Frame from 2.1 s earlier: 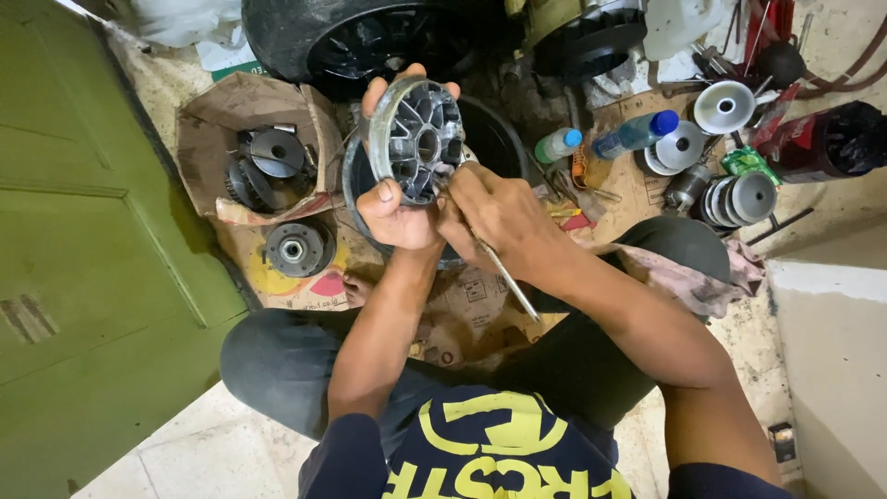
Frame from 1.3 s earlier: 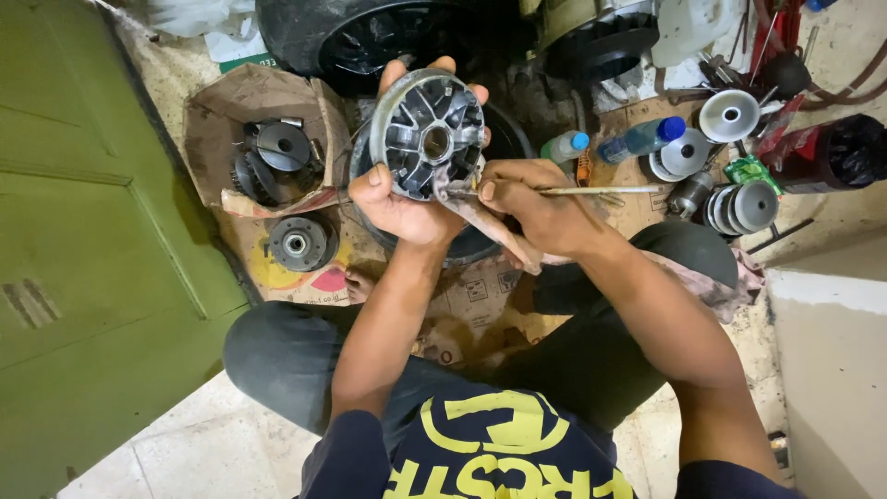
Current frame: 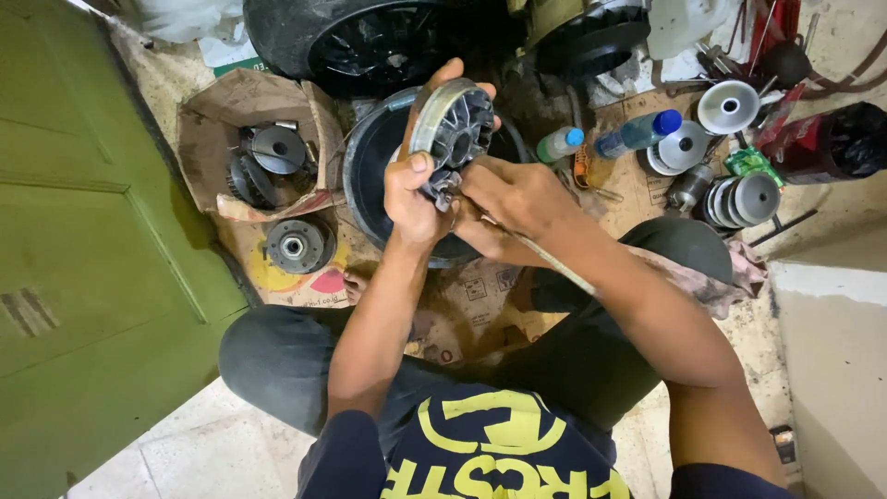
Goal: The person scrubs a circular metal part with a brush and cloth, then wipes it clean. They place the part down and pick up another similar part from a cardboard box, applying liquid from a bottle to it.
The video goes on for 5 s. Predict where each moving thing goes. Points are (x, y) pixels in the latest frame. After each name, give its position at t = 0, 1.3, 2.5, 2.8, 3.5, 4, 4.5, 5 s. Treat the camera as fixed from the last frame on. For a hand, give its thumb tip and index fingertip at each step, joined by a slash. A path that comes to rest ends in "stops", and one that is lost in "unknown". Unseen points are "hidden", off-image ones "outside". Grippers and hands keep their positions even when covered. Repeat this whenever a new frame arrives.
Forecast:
round ribbed metal pulley: (452, 134) (415, 138) (454, 153) (461, 161) (472, 163) (444, 151) (463, 150) (469, 157)
thin long-handled brush: (534, 249) (534, 256) (535, 251) (536, 258) (542, 261) (566, 240) (524, 280) (555, 248)
pale pink cleaning rag: (443, 189) (437, 198) (448, 215) (453, 225) (454, 222) (468, 219) (447, 202) (454, 214)
left hand: (422, 162)/(456, 76) (375, 173)/(398, 73) (416, 204)/(459, 107) (418, 207)/(474, 114) (423, 199)/(487, 120) (381, 179)/(446, 88) (407, 173)/(468, 92) (410, 177)/(483, 104)
right hand: (460, 211)/(462, 190) (463, 217)/(473, 205) (458, 228)/(473, 227) (467, 246)/(470, 232) (483, 249)/(493, 239) (490, 224)/(505, 213) (463, 251)/(472, 221) (476, 238)/(471, 228)

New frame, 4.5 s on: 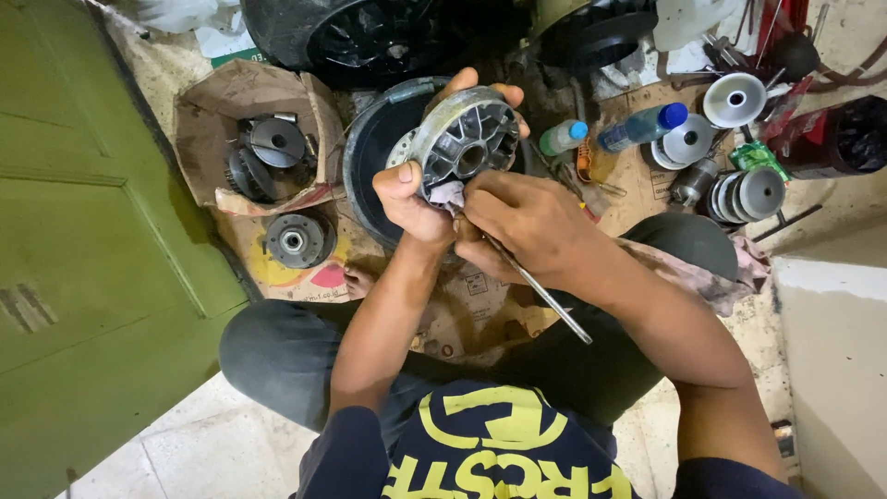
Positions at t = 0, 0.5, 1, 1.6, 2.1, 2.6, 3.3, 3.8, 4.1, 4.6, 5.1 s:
round ribbed metal pulley: (464, 144) (471, 151) (455, 145) (479, 132) (480, 128) (474, 133) (469, 130) (459, 134) (468, 138) (450, 135) (440, 139)
thin long-handled brush: (527, 277) (558, 245) (551, 260) (567, 231) (557, 234) (587, 212) (526, 255) (557, 232) (521, 248) (561, 248) (503, 270)
pale pink cleaning rag: (448, 197) (455, 209) (452, 208) (480, 207) (479, 196) (481, 201) (464, 175) (462, 195) (451, 182) (466, 192) (446, 186)
left hand: (407, 168)/(469, 84) (410, 172)/(485, 96) (404, 176)/(458, 82) (437, 155)/(497, 89) (474, 146)/(479, 72) (466, 157)/(473, 66) (461, 143)/(462, 73) (450, 167)/(453, 75) (406, 152)/(455, 81) (403, 143)/(433, 75) (396, 156)/(416, 83)
right hand: (464, 247)/(474, 217) (477, 234)/(473, 224) (471, 229)/(474, 223) (497, 212)/(506, 191) (498, 216)/(516, 199) (503, 206)/(518, 194) (471, 205)/(487, 182) (483, 203)/(485, 185) (469, 198)/(492, 194) (500, 208)/(507, 190) (454, 213)/(473, 202)

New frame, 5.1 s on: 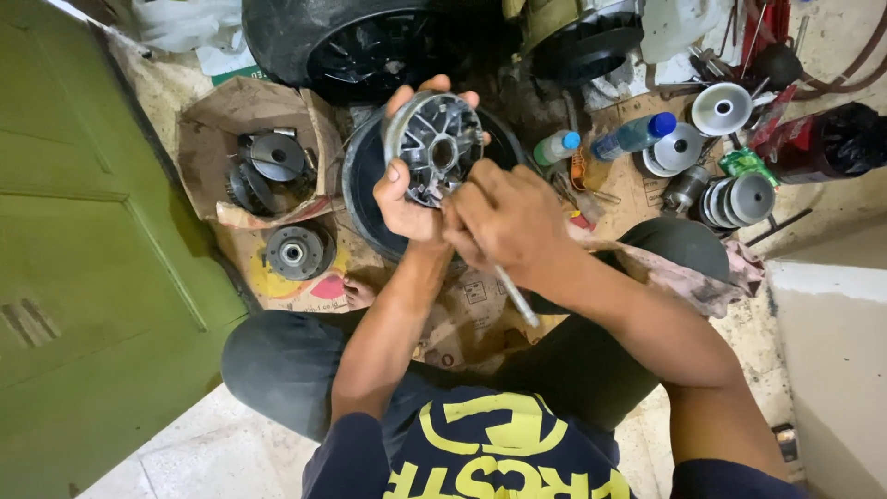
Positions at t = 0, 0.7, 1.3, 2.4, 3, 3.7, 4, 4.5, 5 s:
round ribbed metal pulley: (435, 147) (422, 154) (420, 153) (439, 145) (467, 148) (457, 152) (459, 151) (467, 154) (468, 148)
thin long-handled brush: (499, 273) (511, 255) (514, 238) (557, 190) (527, 242) (536, 241) (552, 234) (545, 239) (514, 259)
pale pink cleaning rag: (442, 193) (444, 190) (426, 208) (474, 214) (450, 197) (448, 208) (459, 219) (459, 219) (447, 204)
left hand: (393, 164)/(411, 94) (395, 180)/(393, 108) (366, 176)/(394, 106) (396, 159)/(422, 93) (415, 155)/(462, 105) (403, 152)/(448, 99) (402, 154)/(448, 104) (414, 156)/(465, 105) (414, 150)/(462, 94)
right hand: (450, 219)/(468, 208) (448, 218)/(453, 209) (447, 220)/(453, 214) (487, 175)/(478, 194) (460, 192)/(479, 191) (464, 206)/(470, 202) (477, 195)/(486, 193) (471, 205)/(479, 199) (452, 195)/(472, 193)

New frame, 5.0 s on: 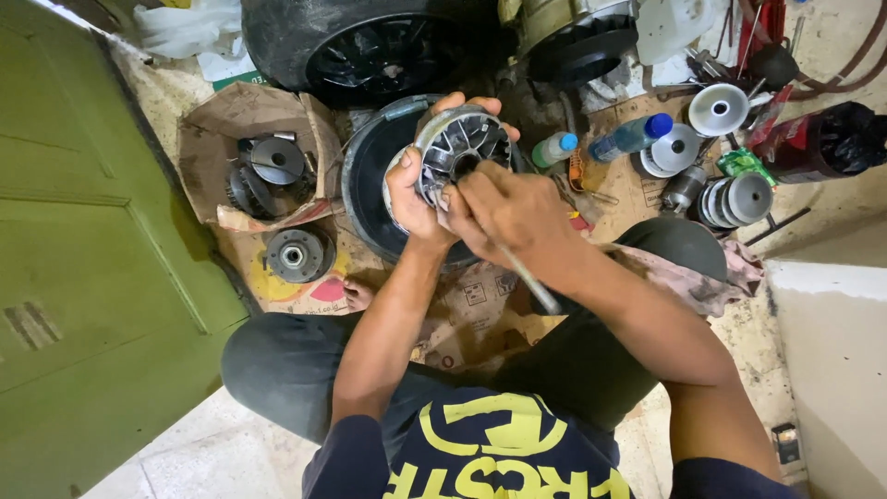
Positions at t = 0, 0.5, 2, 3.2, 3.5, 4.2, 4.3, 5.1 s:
round ribbed metal pulley: (463, 150) (471, 165) (477, 159) (455, 149) (456, 152) (440, 161) (432, 158) (432, 156)
thin long-handled brush: (510, 259) (551, 223) (537, 233) (522, 238) (544, 207) (543, 207) (542, 211) (581, 181)
pale pink cleaning rag: (443, 205) (459, 228) (456, 225) (453, 207) (488, 245) (482, 248) (475, 247) (512, 228)
left hand: (410, 153)/(457, 97) (425, 158)/(488, 129) (439, 145)/(497, 118) (430, 151)/(449, 98) (428, 170)/(451, 107) (394, 184)/(424, 117) (379, 180)/(407, 109) (350, 159)/(391, 128)
right hand: (448, 196)/(468, 194) (475, 221)/(473, 206) (470, 215)/(470, 205) (454, 208)/(459, 198) (467, 199)/(464, 216) (472, 223)/(468, 237) (471, 225)/(470, 238) (509, 164)/(515, 189)

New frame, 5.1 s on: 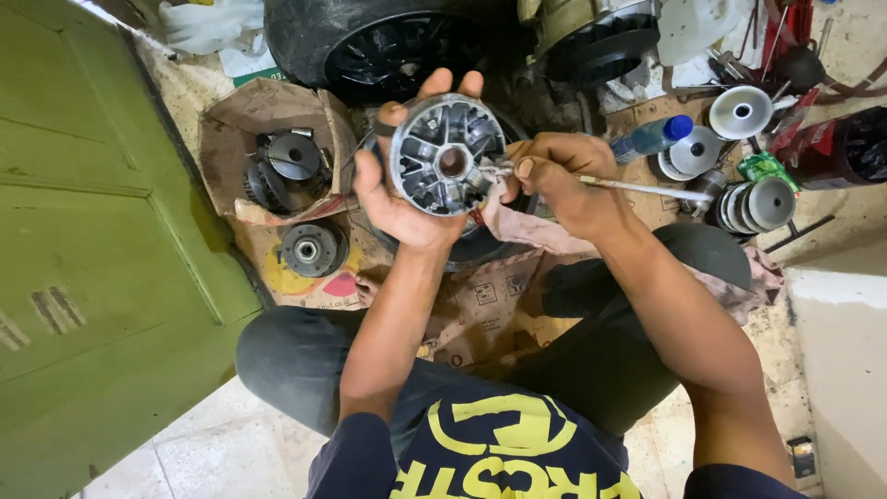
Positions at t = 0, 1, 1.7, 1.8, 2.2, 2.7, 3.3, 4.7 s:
round ribbed metal pulley: (446, 154) (448, 146) (446, 157) (451, 154) (456, 150) (449, 144) (446, 155) (416, 155)
thin long-handled brush: (596, 182) (573, 222) (521, 259) (518, 260) (554, 216) (571, 238) (518, 261) (512, 238)
pale pink cleaning rag: (524, 227) (489, 238) (454, 208) (465, 201) (487, 224) (484, 219) (454, 201) (441, 201)
left hand: (365, 155)/(406, 125) (396, 160)/(419, 81) (401, 190)/(422, 106) (417, 184)/(425, 99) (466, 191)/(428, 104) (452, 176)/(415, 95) (398, 185)/(422, 106) (387, 182)/(382, 118)
right hand: (523, 163)/(528, 189) (488, 211)/(489, 215) (465, 219)/(486, 212) (466, 208)/(488, 203) (486, 196)/(485, 196) (510, 206)/(529, 199) (463, 215)/(474, 202) (449, 202)/(455, 199)

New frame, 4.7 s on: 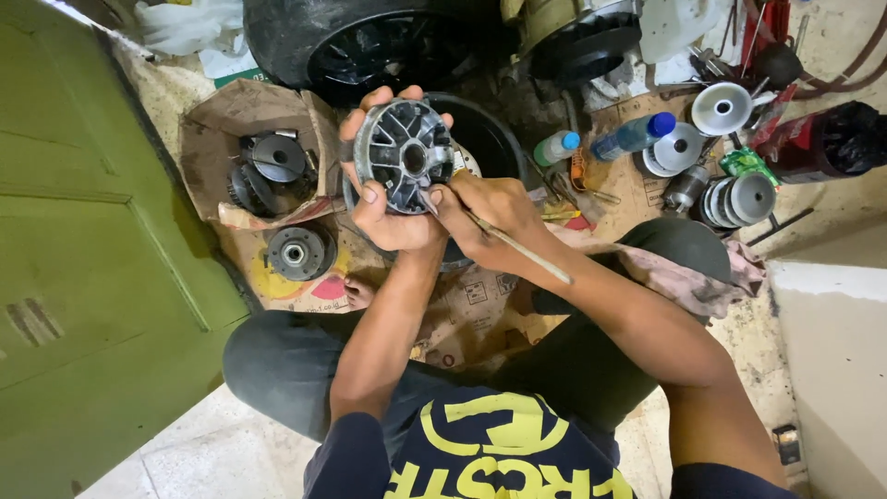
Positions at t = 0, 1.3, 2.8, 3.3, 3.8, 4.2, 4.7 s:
round ribbed metal pulley: (403, 155) (428, 158) (463, 162) (460, 155) (430, 152) (408, 153) (450, 166)
thin long-handled brush: (502, 237) (538, 255) (533, 246) (539, 236) (508, 263) (489, 270) (540, 205)
pale pink cleaning rag: (430, 201) (442, 224) (447, 205) (448, 202) (432, 202) (425, 202) (469, 239)
left hand: (374, 183)/(368, 117) (385, 177)/(405, 110) (416, 173)/(445, 121) (428, 159)/(448, 106) (385, 155)/(406, 102) (359, 165)/(370, 115) (406, 179)/(435, 129)
right hand: (438, 202)/(444, 199) (463, 241)/(470, 228) (463, 223)/(466, 212) (469, 224)/(468, 207) (444, 219)/(451, 202) (436, 225)/(445, 202) (463, 214)/(463, 222)

